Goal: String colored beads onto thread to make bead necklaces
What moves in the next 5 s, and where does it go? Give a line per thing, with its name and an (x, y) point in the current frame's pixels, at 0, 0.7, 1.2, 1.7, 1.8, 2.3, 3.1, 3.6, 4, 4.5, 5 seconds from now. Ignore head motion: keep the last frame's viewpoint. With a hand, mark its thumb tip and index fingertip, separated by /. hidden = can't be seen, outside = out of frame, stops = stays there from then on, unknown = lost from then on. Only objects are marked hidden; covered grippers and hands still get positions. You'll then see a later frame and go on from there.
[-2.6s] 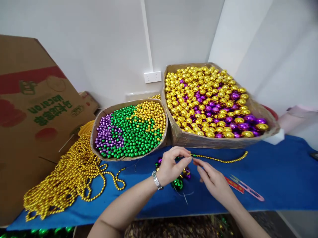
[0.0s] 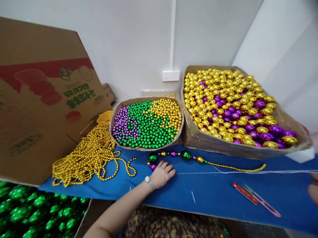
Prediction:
long beading needle: hidden (284, 156) (243, 155) (219, 153) (215, 153) (182, 166) (170, 177) (175, 177) (176, 175) (179, 173) (177, 161)
large green bead: hidden hidden hidden hidden hidden (82, 174) (153, 157) (163, 164) (163, 164) (168, 161) (184, 170)
left hand: (171, 174)/(175, 171) (163, 178)/(167, 173) (125, 165)/(127, 161) (73, 211)/(69, 216) (78, 222)/(76, 222) (86, 176)/(81, 169) (153, 157)/(153, 152) (170, 172)/(160, 156) (171, 171)/(161, 156) (176, 169)/(165, 153) (173, 155)/(170, 144)

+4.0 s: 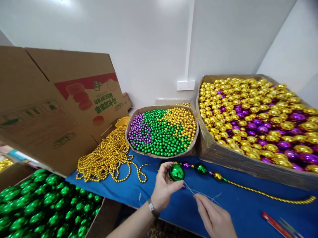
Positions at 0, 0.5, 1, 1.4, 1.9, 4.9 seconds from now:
long beading needle: (189, 188) (192, 186) (191, 173) (198, 169) (194, 172) hidden
large green bead: (176, 173) (179, 170) (195, 183) (202, 183) (198, 184) (216, 198)
left hand: (183, 182)/(173, 164) (189, 180)/(178, 162) (187, 165)/(183, 153) (188, 145)/(190, 146) (185, 154)/(186, 154) (249, 123)/(250, 118)
right hand: (200, 203)/(193, 196) (204, 201)/(197, 194) (211, 201)/(204, 194) (218, 201)/(212, 194) (215, 201)/(208, 195) unknown

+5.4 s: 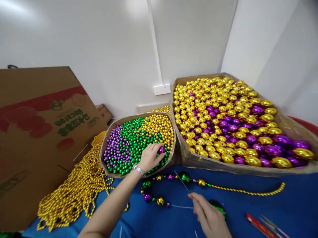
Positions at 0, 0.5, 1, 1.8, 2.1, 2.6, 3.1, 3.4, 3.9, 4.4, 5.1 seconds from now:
long beading needle: (182, 182) (181, 176) (173, 192) (173, 193) (175, 194) (173, 189) (168, 187) (166, 185) (167, 185) (168, 180) (167, 182)
medium purple bead: (162, 149) (154, 160) (157, 172) (157, 174) (160, 180) (173, 189) (176, 197) (174, 196) (175, 197) (179, 194) (177, 195)
small green bead: hidden hidden hidden hidden hidden hidden hidden (152, 171) (155, 174) (171, 183) (169, 185)
medium gold bead: hidden hidden (151, 160) (151, 160) (151, 160) (151, 160) (151, 160) (151, 160) (151, 160) (154, 159) (155, 169)
left hand: (165, 153)/(164, 145) (153, 161)/(155, 155) (154, 171)/(156, 167) (154, 173)/(154, 170) (161, 182)/(157, 174) (157, 181)/(155, 171) (144, 167)/(146, 167) (150, 170)/(154, 167) (154, 174)/(155, 172) (157, 161)/(157, 155) (154, 169)/(154, 166)
right hand: (197, 201)/(189, 195) (194, 199)/(189, 192) (188, 211)/(182, 204) (189, 214)/(182, 206) (188, 213)/(182, 205) (188, 211)/(181, 203) (187, 212)/(181, 204) (185, 211)/(179, 203) (186, 211)/(179, 202) (187, 208)/(183, 199) (187, 210)/(182, 201)

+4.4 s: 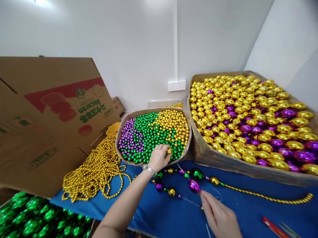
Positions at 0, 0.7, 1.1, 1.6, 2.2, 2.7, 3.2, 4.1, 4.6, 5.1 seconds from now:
long beading needle: (184, 172) (182, 173) (187, 178) (187, 179) (188, 161) (179, 165) (184, 182) (218, 190) (232, 186) (282, 189)
medium purple bead: (194, 186) (193, 187) (192, 184) (193, 186) (199, 187) (194, 190) (191, 191) (218, 204) (220, 207) (222, 210)
small green bead: (186, 175) (185, 177) (185, 175) (186, 177) (195, 178) (188, 180) (183, 180) hidden hidden hidden
medium gold bead: (169, 151) (172, 160) (178, 167) (176, 166) (191, 169) (183, 172) (177, 173) (218, 196) (219, 199) (175, 202)
left hand: (172, 153)/(172, 148) (172, 159)/(170, 157) (180, 169)/(175, 163) (179, 169)/(172, 162) (151, 148)/(153, 146) (146, 146)/(148, 144) (166, 158)/(167, 157) (217, 186)/(216, 186) (236, 180)/(237, 177) (200, 204)/(210, 188)
right hand: (204, 199)/(198, 192) (204, 201)/(197, 193) (201, 197)/(195, 190) (200, 195)/(199, 192) (202, 193)/(203, 184) (199, 197)/(199, 188) (197, 198)/(197, 191) (222, 204)/(219, 196) (230, 195)/(223, 193) (289, 200)/(279, 196)

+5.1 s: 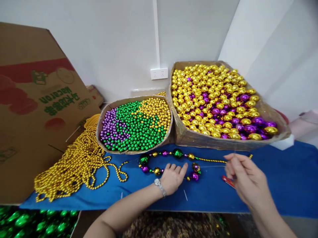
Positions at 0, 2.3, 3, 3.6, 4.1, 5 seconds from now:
bead necklace with gold chain: (165, 153) (162, 161) stops
long beading needle: (233, 151) (176, 161) (156, 183) (162, 183) (166, 178) (172, 160)
large green bead: hidden hidden (139, 166) (148, 172) (155, 169) (180, 171)
left hand: (179, 176)/(187, 163) (68, 210)/(65, 209) (134, 165)/(137, 163) (152, 179)/(146, 164) (160, 178)/(153, 161) (161, 133)/(163, 131)
right hand: (236, 157)/(231, 156) (186, 181)/(181, 177) (172, 200)/(165, 193) (172, 195)/(166, 189) (175, 188)/(169, 183) (189, 184)/(184, 177)

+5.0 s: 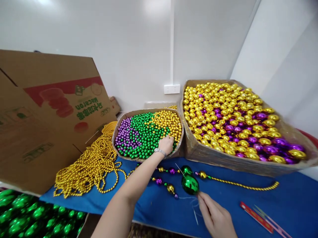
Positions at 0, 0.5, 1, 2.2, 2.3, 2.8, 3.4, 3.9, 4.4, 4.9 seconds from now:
long beading needle: (182, 172) (182, 169) (181, 172) (183, 174) (183, 175) (199, 190) (198, 192) (200, 193) (180, 170) (190, 166)
large green bead: (190, 184) (190, 181) (189, 184) (191, 185) (190, 184) (192, 184) (191, 184) (194, 184) (191, 186) (201, 185)
small gold bead: hidden (172, 155) (171, 160) (174, 162) (177, 165) (184, 173) (184, 173) (187, 172) (183, 174) (194, 172)
left hand: (172, 144)/(174, 141) (171, 153)/(173, 152) (170, 157)/(171, 157) (173, 160)/(175, 160) (177, 163)/(178, 162) (184, 168)/(186, 170) (184, 168)/(185, 168) (184, 171)/(187, 168) (190, 179)/(195, 174) (167, 161)/(171, 159)
right hand: (200, 200)/(195, 192) (201, 199)/(195, 192) (200, 200)/(195, 194) (203, 202)/(198, 194) (202, 200)/(197, 194) (201, 196)/(198, 192) (200, 198)/(196, 194) (202, 197)/(199, 197) (200, 197)/(197, 199) (208, 198)/(207, 200)

